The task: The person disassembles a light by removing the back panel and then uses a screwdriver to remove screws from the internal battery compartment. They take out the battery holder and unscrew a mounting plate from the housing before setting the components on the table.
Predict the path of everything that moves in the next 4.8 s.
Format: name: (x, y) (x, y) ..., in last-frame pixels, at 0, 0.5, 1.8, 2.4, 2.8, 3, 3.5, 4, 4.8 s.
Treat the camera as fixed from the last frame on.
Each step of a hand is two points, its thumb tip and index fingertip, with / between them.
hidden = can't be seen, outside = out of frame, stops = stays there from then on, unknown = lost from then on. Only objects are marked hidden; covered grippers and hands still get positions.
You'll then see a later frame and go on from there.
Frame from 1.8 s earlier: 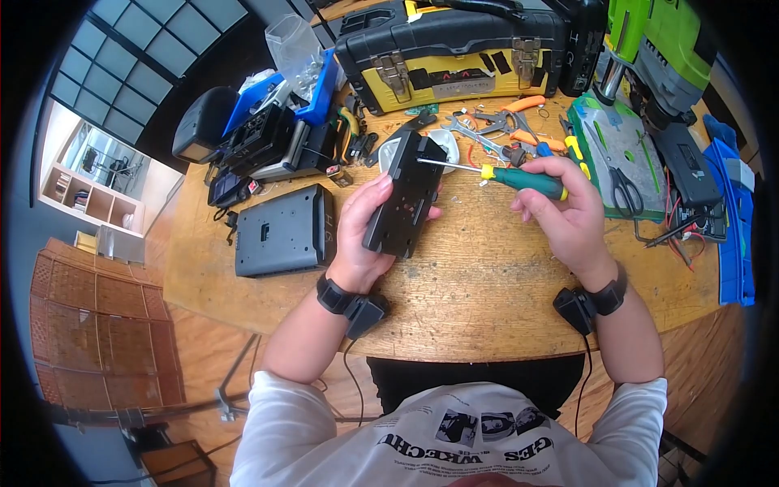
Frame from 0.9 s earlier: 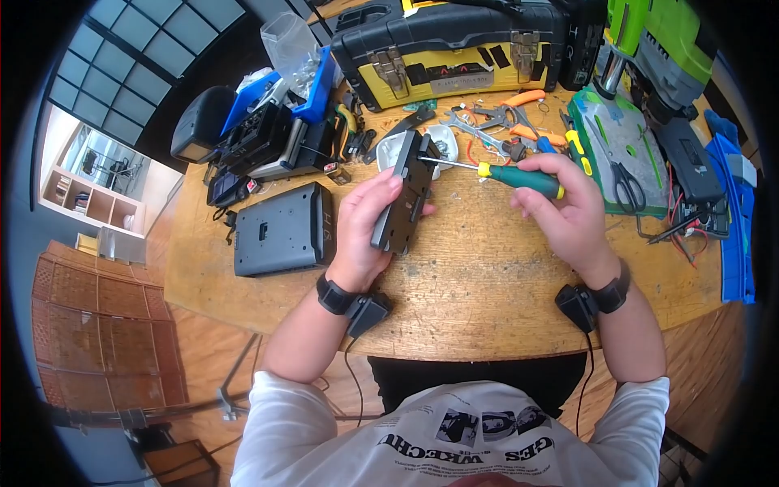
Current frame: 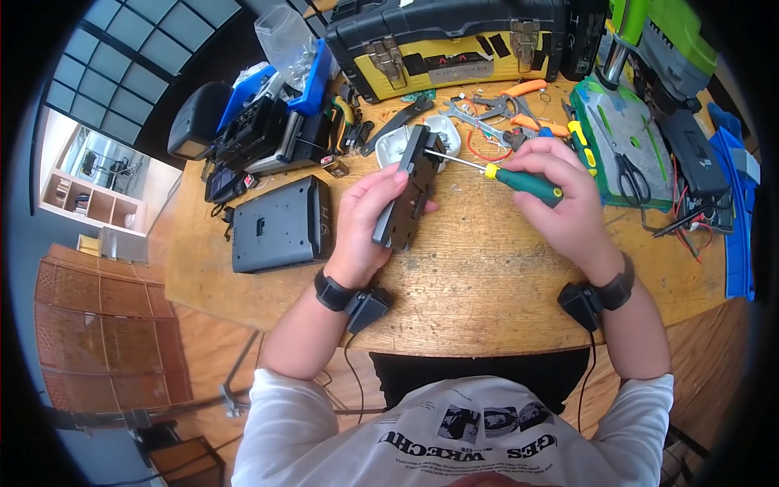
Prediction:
black plastic housing panel: (409, 187) (404, 187) (400, 185) (378, 177) (380, 176) (376, 178) (380, 176) (384, 174) (401, 185)
green and yellow screwdriver: (503, 177) (508, 163) (514, 152) (518, 155) (524, 156) (526, 157) (525, 154) (523, 158) (503, 163)
left hand: (392, 175)/(423, 167) (381, 166)/(425, 157) (422, 210)/(402, 157) (415, 226)/(374, 174) (415, 228)/(376, 171) (413, 224)/(373, 175) (412, 221)/(376, 165) (412, 218)/(379, 164) (380, 172)/(414, 155)
right hand: (516, 190)/(516, 165) (528, 178)/(536, 157) (531, 171)/(533, 142) (545, 149)/(523, 137) (564, 139)/(521, 143) (561, 148)/(527, 147) (567, 140)/(534, 140) (561, 145)/(533, 149) (537, 166)/(540, 161)

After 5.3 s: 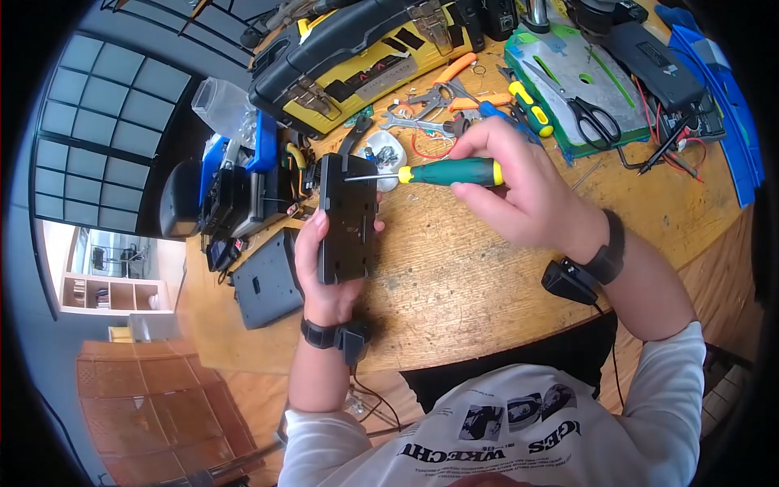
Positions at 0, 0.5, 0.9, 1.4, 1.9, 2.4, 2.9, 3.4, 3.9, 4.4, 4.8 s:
black plastic housing panel: (348, 219) (346, 218) (349, 219) (348, 219) (344, 218) (341, 221) (322, 220) stops
green and yellow screwdriver: (425, 174) (427, 165) (422, 169) (419, 173) (414, 176) (422, 166) (433, 156) (430, 157) (437, 156) (437, 163) (437, 157)
left hand: (315, 212)/(353, 180) (305, 213)/(351, 174) (308, 214)/(351, 174) (310, 213)/(353, 176) (313, 211)/(353, 181) (320, 217)/(349, 194) (339, 231)/(309, 196) (343, 239)/(307, 206) (344, 240)/(308, 206) stops
right hand: (462, 182)/(460, 155) (464, 175)/(463, 149) (461, 180)/(459, 153) (461, 187)/(452, 159) (454, 197)/(443, 168) (458, 177)/(453, 151) (456, 148)/(450, 153) (454, 157)/(445, 150) (459, 136)/(446, 150) (459, 142)/(447, 167) (462, 139)/(453, 156)

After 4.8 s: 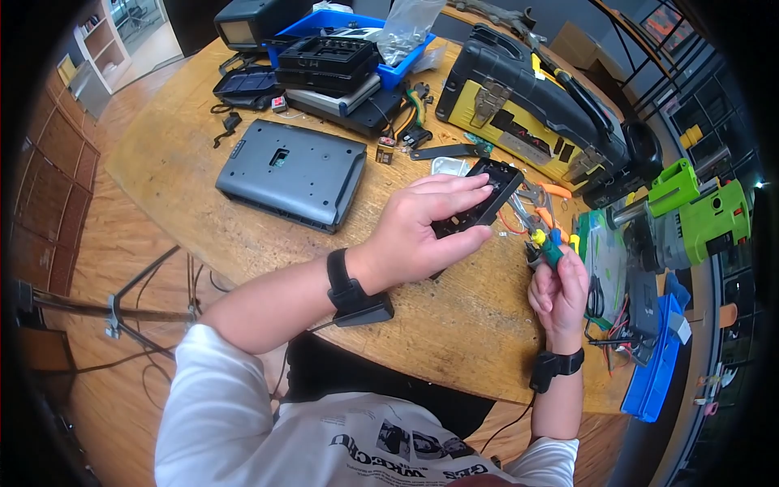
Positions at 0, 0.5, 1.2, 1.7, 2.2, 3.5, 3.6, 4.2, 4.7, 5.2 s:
black plastic housing panel: (476, 203) (473, 207) (466, 213) stops
green and yellow screwdriver: (544, 243) (541, 239) (536, 239) (535, 239) (537, 240) (537, 242) (539, 241) (540, 241) (529, 239) (508, 256)
left hand: (478, 237)/(490, 191) (482, 228)/(486, 178) (476, 225)/(487, 180) (474, 221)/(485, 184) (474, 221)/(486, 189) (472, 219)/(483, 190) (473, 217)/(484, 188) (472, 227)/(486, 196) (468, 214)/(481, 190) (470, 218)/(480, 193)
right hand: (570, 253)/(552, 252) (557, 259)/(552, 243) (550, 259)/(552, 243) (553, 259)/(552, 248) (554, 259)/(552, 250) (552, 260)/(550, 248) (550, 264)/(554, 248) (558, 259)/(555, 250) (544, 256)/(537, 255) (507, 276)/(514, 269)

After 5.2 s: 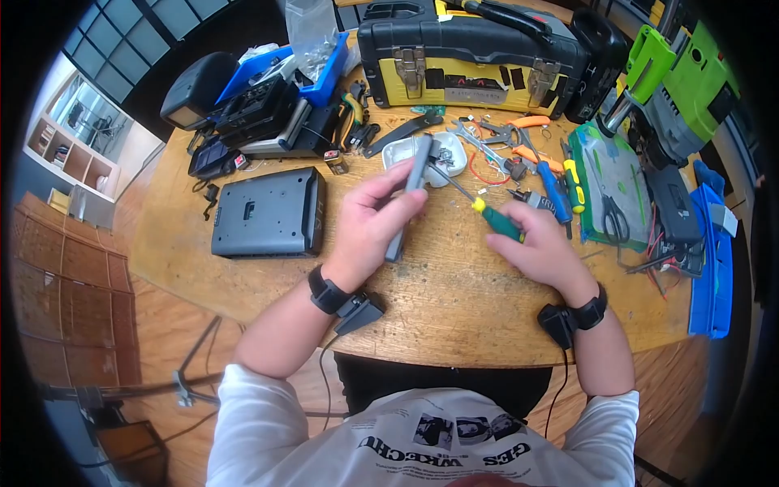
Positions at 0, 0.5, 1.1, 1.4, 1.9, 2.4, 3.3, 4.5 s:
green and yellow screwdriver: (487, 213) (500, 220) (506, 192) (508, 189) (514, 186) (510, 189) (519, 186) (526, 198)
left hand: (414, 195)/(422, 164) (432, 209)/(434, 170) (411, 196)/(425, 170) (409, 195)/(423, 170) (414, 199)/(426, 169) (419, 203)/(425, 162) (423, 217)/(423, 161) (430, 243)/(405, 174)
right hand: (492, 235)/(499, 225) (491, 238)/(495, 226) (528, 205)/(531, 188) (534, 204)/(536, 190) (540, 193)/(536, 190) (539, 193)/(534, 191) (553, 187)/(542, 185) (554, 191)/(524, 189)

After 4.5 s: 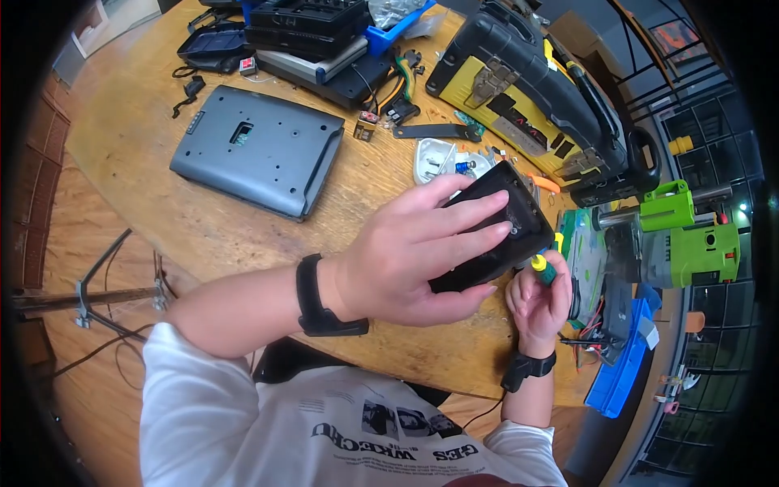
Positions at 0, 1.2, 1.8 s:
black plastic housing panel: (492, 229) (485, 219) (465, 213)
left hand: (473, 285)/(507, 223) (467, 273)/(499, 209) (453, 241)/(478, 184)

